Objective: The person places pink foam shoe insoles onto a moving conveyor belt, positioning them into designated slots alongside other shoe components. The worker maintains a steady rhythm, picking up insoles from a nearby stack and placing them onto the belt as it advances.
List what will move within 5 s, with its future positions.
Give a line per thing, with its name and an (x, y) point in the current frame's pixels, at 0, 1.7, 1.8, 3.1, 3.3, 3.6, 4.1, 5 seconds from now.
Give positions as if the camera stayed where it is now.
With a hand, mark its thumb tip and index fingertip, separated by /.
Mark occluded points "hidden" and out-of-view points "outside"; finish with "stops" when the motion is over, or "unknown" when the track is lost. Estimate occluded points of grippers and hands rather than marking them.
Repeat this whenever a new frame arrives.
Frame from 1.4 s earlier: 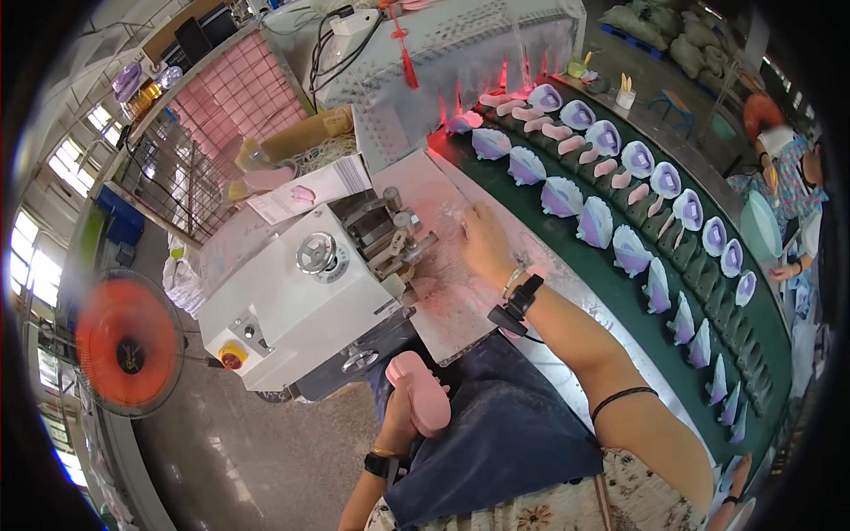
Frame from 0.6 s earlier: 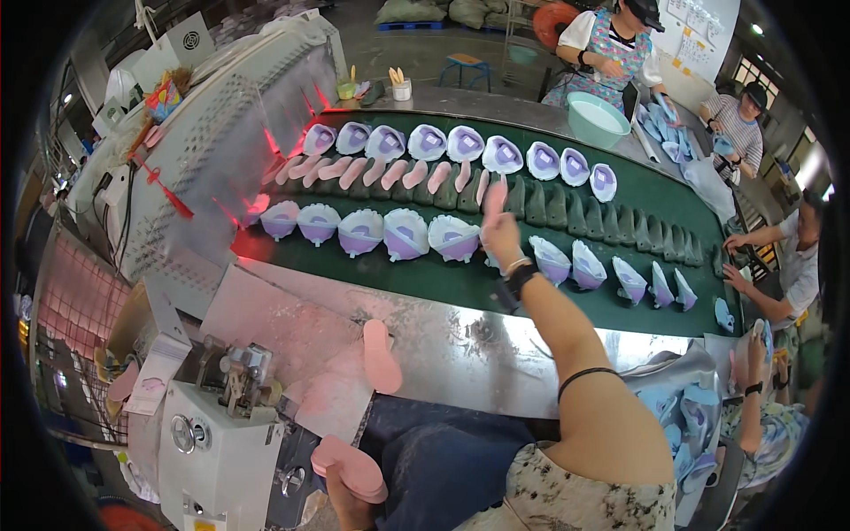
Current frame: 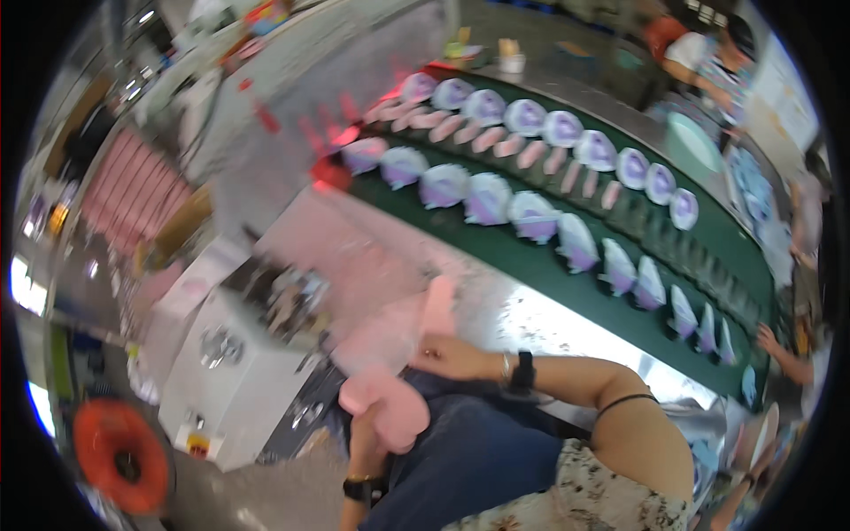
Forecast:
stack of pink insoles: (388, 408) (388, 411) (387, 412) (374, 429) (371, 434) (371, 434) (383, 419) (379, 435)
pink foam insole: hidden (637, 212) (633, 209) (620, 203) stops
pink foam insole: hidden hidden hidden (335, 299) (341, 300) (346, 235) (639, 224) (636, 224)
left hand: (379, 405)/(386, 398) (379, 406)/(389, 396) (379, 406)/(389, 397) (358, 416)/(379, 407) (356, 423)/(374, 414) (357, 429)/(367, 420) (374, 411)/(384, 398) (360, 423)/(383, 415)
right hand: (422, 354)/(430, 350) (633, 226)/(636, 219) (626, 222)/(629, 214) (354, 287)/(351, 268) (353, 271)/(356, 258) (343, 250)/(347, 256) (626, 239)/(630, 236) (384, 326)/(381, 319)

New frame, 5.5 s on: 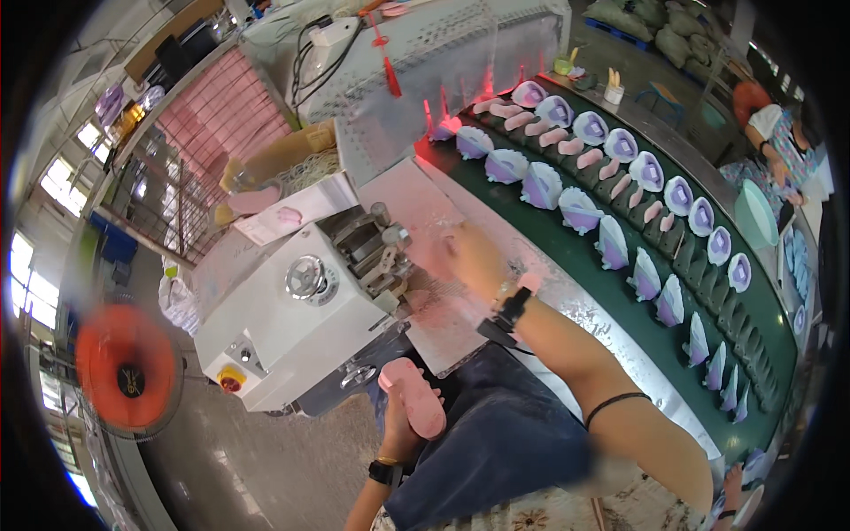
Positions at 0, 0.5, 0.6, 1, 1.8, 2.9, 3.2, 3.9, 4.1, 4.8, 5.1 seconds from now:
stack of pink insoles: (413, 397) (426, 394) (430, 393) (447, 396) (426, 413) (427, 415) (437, 410) (441, 418) (441, 431) (429, 424) (433, 419)
pink foam insole: (433, 252) (531, 200) (612, 217) (698, 256) (689, 255) stops
pink foam insole: hidden hidden hidden hidden (463, 317) (580, 216) (705, 280) (699, 277) stops
pink foam insole: hidden hidden hidden hidden hidden hidden hidden (470, 363) (456, 300) (443, 232) (567, 225)
left hand: (394, 381)/(419, 373) (416, 378)/(432, 378) (421, 377)/(436, 379) (443, 379)/(457, 374) (412, 397)/(431, 387) (418, 406)/(430, 399) (430, 401)/(438, 391) (440, 404)/(454, 400) (431, 412)/(452, 408) (420, 410)/(437, 407) (423, 404)/(445, 408)
right hand: (445, 249)/(451, 235) (525, 216)/(526, 218) (596, 234)/(600, 234) (681, 269)/(685, 260) (459, 314)/(460, 298) (563, 230)/(562, 231) (688, 289)/(692, 286) (481, 364)/(483, 360) (463, 294)/(466, 292) (442, 239)/(446, 248) (571, 236)/(567, 241)

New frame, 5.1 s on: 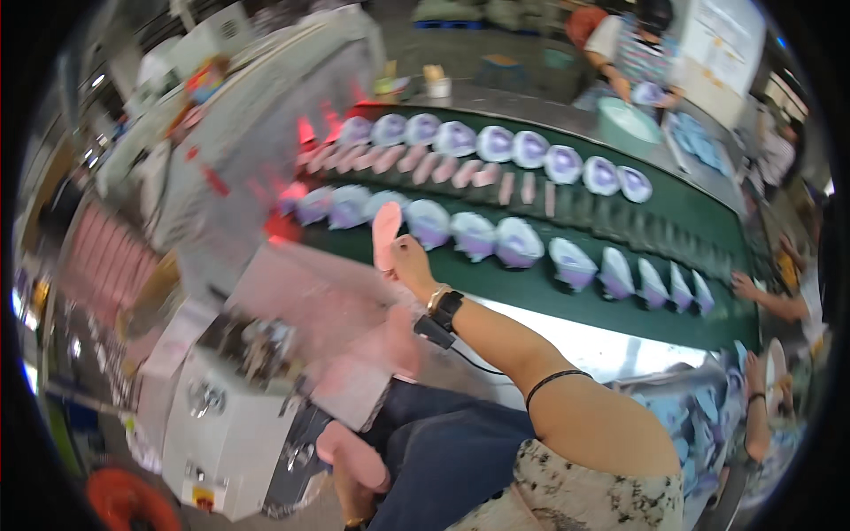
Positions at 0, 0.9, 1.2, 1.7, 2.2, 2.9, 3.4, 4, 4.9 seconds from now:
stack of pink insoles: (352, 457) (355, 439) (361, 459) (362, 468) (363, 460) (377, 447) (371, 460) (375, 470) (378, 451)
pink foam insole: (385, 236) (570, 205) stops
pink foam insole: hidden hidden (332, 356) (308, 327) (369, 240) (589, 218) stops
pink foam insole: hidden hidden hidden hidden hidden hidden (352, 397) (302, 352) (617, 229)
left hand: (335, 448)/(358, 443) (349, 427)/(358, 419) (337, 447)/(363, 437) (340, 459)/(356, 448) (346, 459)/(357, 450) (370, 441)/(378, 432) (357, 447)/(372, 439) (354, 462)/(372, 452) (366, 441)/(378, 434)
right hand: (392, 244)/(393, 249) (369, 418)/(366, 409) (333, 355)/(333, 341) (312, 308)/(312, 292) (370, 261)/(373, 259) (553, 232)/(555, 222) (368, 382)/(370, 374) (325, 316)/(327, 300) (609, 241)/(610, 236)

